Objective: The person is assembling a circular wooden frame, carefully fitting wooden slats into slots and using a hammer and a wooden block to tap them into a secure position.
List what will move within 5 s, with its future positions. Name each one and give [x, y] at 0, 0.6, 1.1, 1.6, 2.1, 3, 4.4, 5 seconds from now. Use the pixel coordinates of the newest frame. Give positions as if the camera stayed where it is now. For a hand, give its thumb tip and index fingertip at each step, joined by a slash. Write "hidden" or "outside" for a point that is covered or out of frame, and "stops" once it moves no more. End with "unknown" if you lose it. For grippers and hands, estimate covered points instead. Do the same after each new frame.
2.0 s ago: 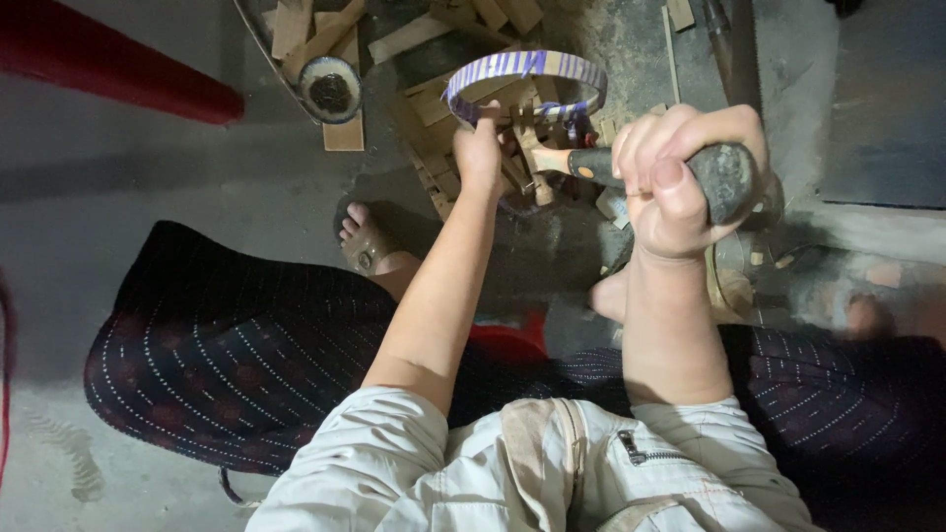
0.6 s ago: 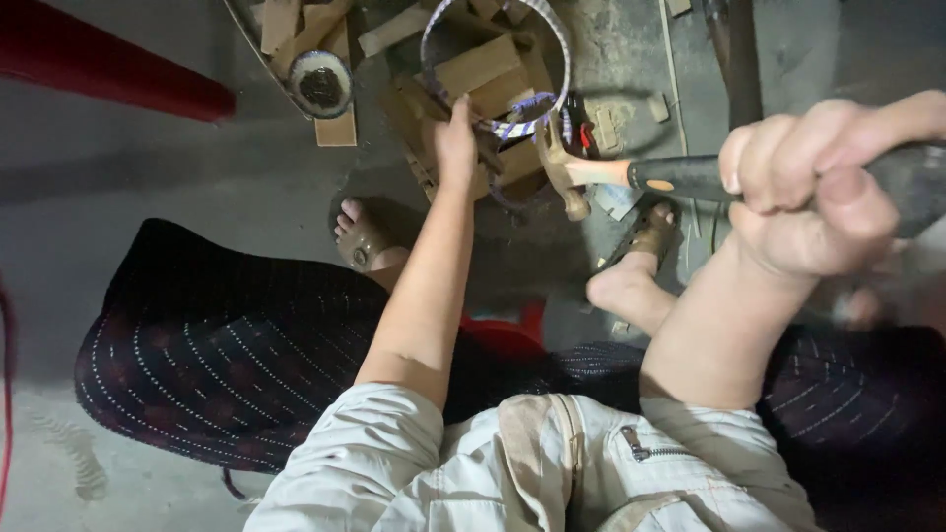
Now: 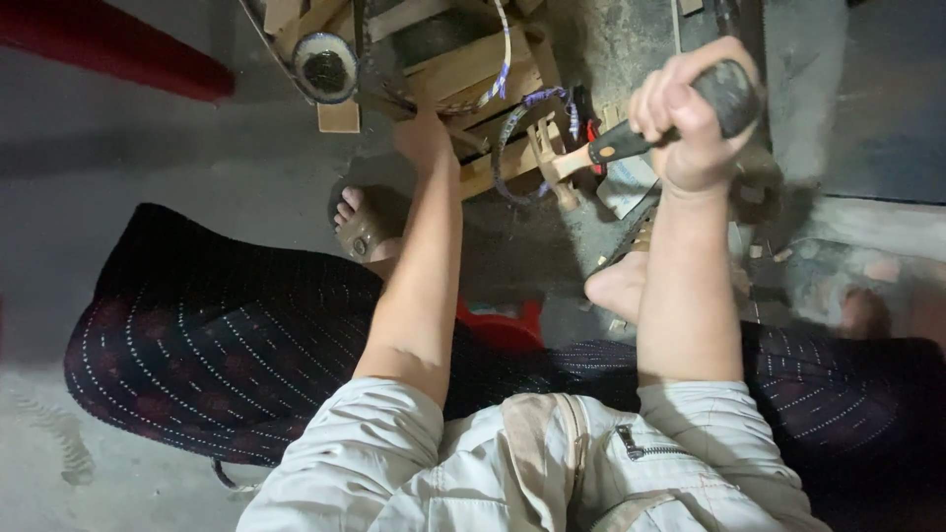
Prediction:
claw hammer with black and orange handle: [609, 146] [607, 152] [606, 154] [620, 153] [675, 168] [663, 145] [622, 192] [622, 192]
large purple-striped hoop: [439, 44] [440, 49] [465, 61] [461, 54] [461, 54] [461, 54] [461, 54] [469, 57]
wooden slat: [420, 115] [422, 120] [445, 125] [451, 103] [523, 142] [518, 113] [464, 121] [410, 102]
left hand: [423, 83]/[427, 123] [427, 84]/[419, 120] [444, 95]/[420, 118] [468, 120]/[464, 119] [554, 132]/[547, 141] [550, 112]/[550, 94] [490, 72]/[466, 94] [412, 85]/[401, 101]
right hand: [674, 87]/[676, 98] [662, 82]/[660, 97] [642, 88]/[642, 103] [693, 86]/[693, 98] [867, 130]/[843, 144] [715, 121]/[719, 129] [487, 122]/[490, 105] [506, 119]/[498, 106]

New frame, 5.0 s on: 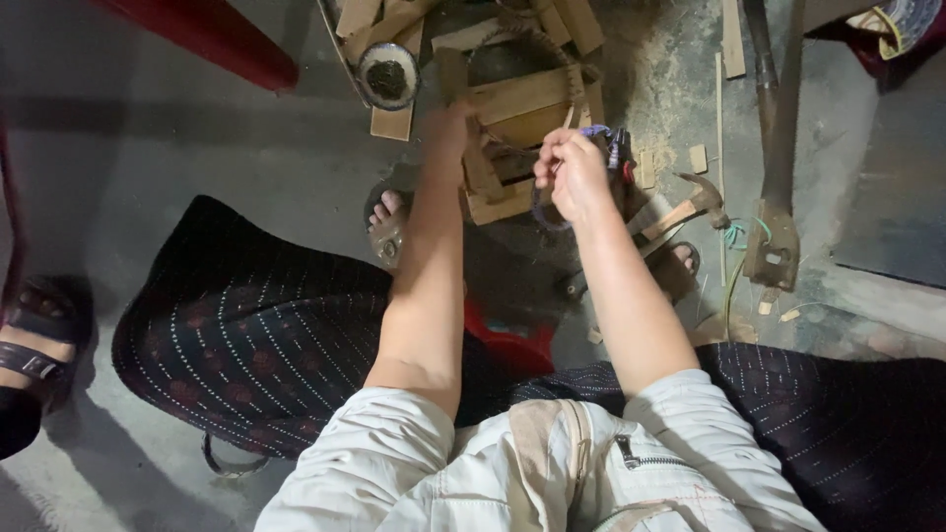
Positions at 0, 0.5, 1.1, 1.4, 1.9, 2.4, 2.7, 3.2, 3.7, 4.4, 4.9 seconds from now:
large purple-striped hoop: [520, 92] [551, 79] [554, 69] [551, 80] [537, 100] [535, 88] [536, 105] [541, 110] [539, 105] [542, 99] [546, 105]
wooden slat: [466, 126] [473, 142] [515, 166] [527, 161] [536, 162] stops
left hand: [469, 111]/[456, 124] [489, 108]/[468, 109] [530, 131]/[509, 125] [523, 138]/[514, 128] [521, 128]/[524, 107] [519, 120]/[523, 106] [521, 117]/[520, 104] [522, 114]/[524, 132] [525, 118]/[524, 123] [521, 116]/[522, 105] [527, 116]/[525, 111]
right hand: [552, 155]/[547, 142] [551, 135]/[544, 143] [565, 117]/[556, 126] [564, 114]/[560, 125] [564, 109]/[563, 123] [560, 135]/[568, 130] [561, 141]/[559, 123] [553, 125]/[537, 110] [551, 103]/[552, 102] [548, 107]/[543, 101] [548, 114]/[539, 109]

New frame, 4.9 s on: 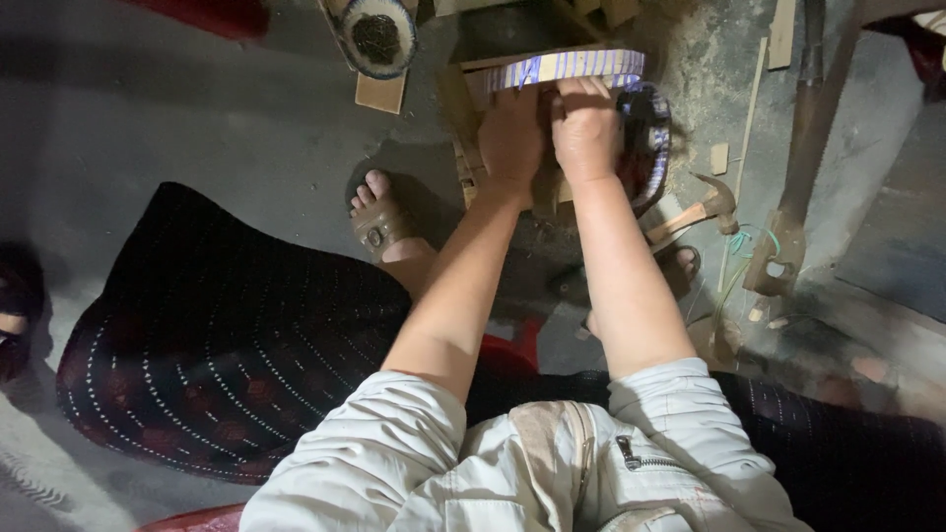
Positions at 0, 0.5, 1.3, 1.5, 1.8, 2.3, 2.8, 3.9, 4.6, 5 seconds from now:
claw hammer with black and orange handle: [655, 235] [655, 235] [655, 235] [654, 243] [688, 246] [601, 196] [592, 195] [595, 205] [597, 203] [613, 216]
left hand: [541, 98]/[538, 90] [539, 96]/[541, 115] [547, 91]/[544, 108] [541, 91]/[543, 113] [544, 91]/[541, 90] [536, 90]/[538, 84] [539, 92]/[541, 86] [537, 95]/[537, 89] [537, 96]/[539, 87] [535, 94]/[533, 94]
right hand: [565, 98]/[556, 92] [557, 95]/[556, 103] [685, 214]/[712, 228] [657, 224]/[678, 227] [703, 226]/[712, 207] [575, 163]/[587, 169] [571, 160]/[580, 153] [575, 170]/[587, 143] [579, 164]/[596, 133] [600, 172]/[603, 148]

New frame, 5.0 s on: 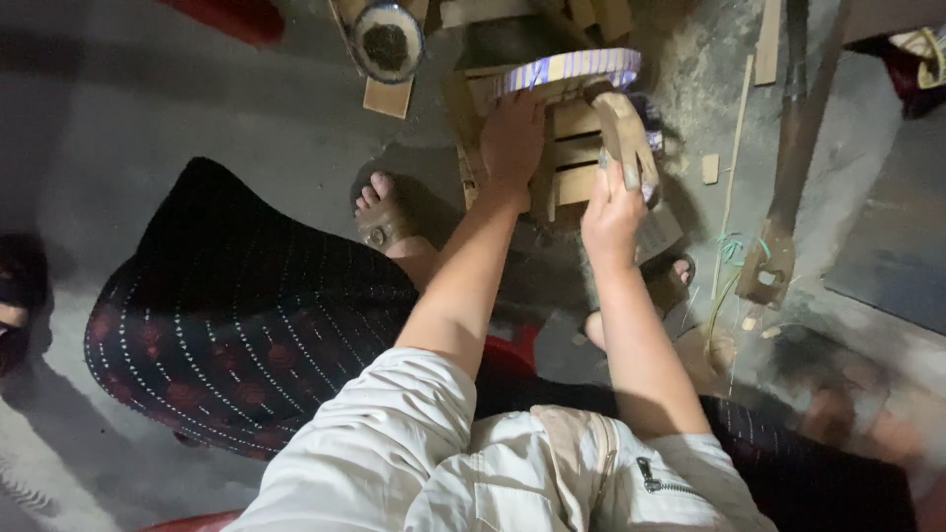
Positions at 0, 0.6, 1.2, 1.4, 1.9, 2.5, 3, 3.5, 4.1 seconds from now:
claw hammer with black and orange handle: [615, 210] [719, 230] [698, 242] [698, 254] stops
large purple-striped hoop: [562, 80] [556, 84] [559, 67] [541, 54] [490, 43] [526, 61] [522, 63] [530, 69] [530, 69]
small purple-wrapped hoop: [636, 151] [636, 151] [636, 151] [638, 155] [666, 132] [584, 159] [594, 163] [597, 161] [566, 144]
left hand: [539, 103]/[537, 104] [531, 101]/[526, 103] [536, 95]/[534, 78] [523, 83]/[526, 75] [503, 68]/[501, 46] [522, 100]/[522, 72] [523, 96]/[521, 59] [553, 143]/[551, 120] [548, 180]/[555, 155]
right hand: [601, 172]/[604, 151] [723, 197]/[734, 201] [697, 236]/[705, 211] [615, 217]/[631, 180] [610, 182]/[604, 183] [526, 207]/[532, 198] [532, 203]/[537, 195] [539, 206]/[543, 197] [578, 185]/[594, 165]

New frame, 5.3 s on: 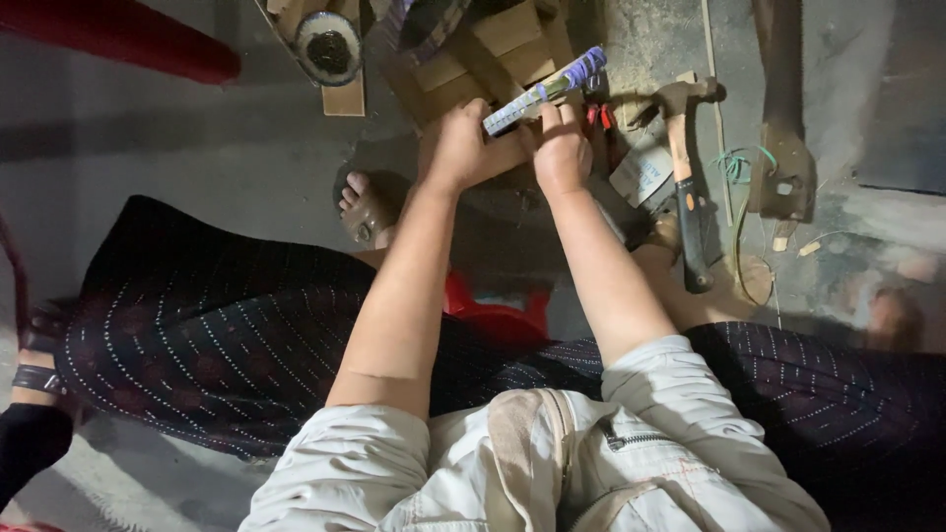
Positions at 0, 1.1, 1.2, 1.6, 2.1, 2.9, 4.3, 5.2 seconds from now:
left hand: [506, 143]/[491, 124] [504, 148]/[502, 137] [460, 135]/[495, 125] [490, 125]/[502, 125] [486, 123]/[503, 125] [498, 118]/[493, 123] [510, 120]/[509, 113] [481, 113]/[479, 112]
right hand: [520, 131]/[541, 111] [520, 123]/[542, 117] [520, 121]/[542, 115] [532, 126]/[548, 128] [545, 120]/[537, 122] [481, 57]/outside [524, 118]/[544, 101] [532, 121]/[534, 98]

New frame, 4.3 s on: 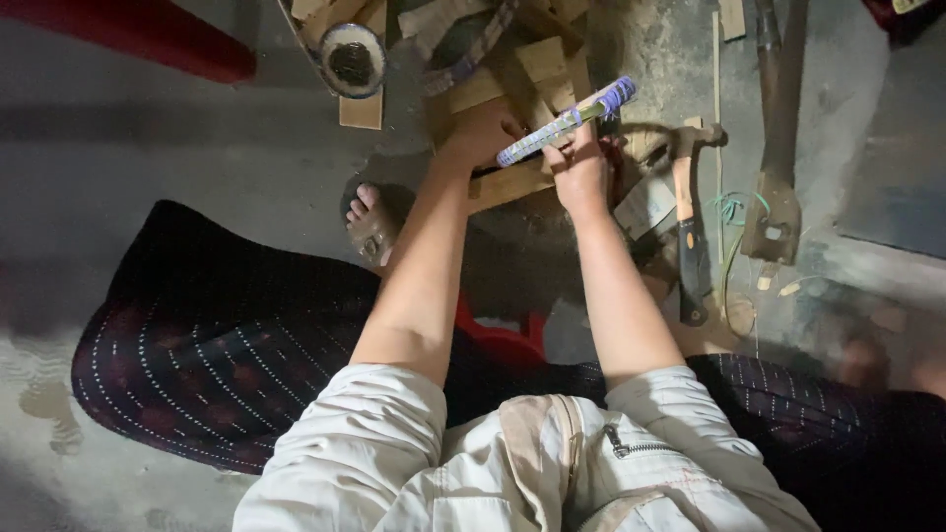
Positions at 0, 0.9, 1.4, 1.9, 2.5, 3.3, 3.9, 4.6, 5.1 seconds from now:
claw hammer with black and orange handle: [686, 220] [686, 220] [686, 220] [686, 220] [686, 220] [636, 241] [590, 222] [591, 232] [625, 239]
left hand: [527, 147]/[526, 140] [502, 139]/[502, 139] [472, 200]/[467, 204] [550, 183]/[542, 174] [536, 152]/[528, 129] [537, 154]/[531, 124] [538, 146]/[536, 121] [532, 167]/[535, 151] [540, 169]/[543, 139]
right hand: [542, 148]/[562, 133] [547, 149]/[551, 127] [541, 144]/[553, 139] [540, 145]/[550, 145] [626, 168]/[626, 176] [612, 231]/[613, 219] [573, 203]/[584, 210] [572, 207]/[586, 215] [631, 208]/[620, 218]

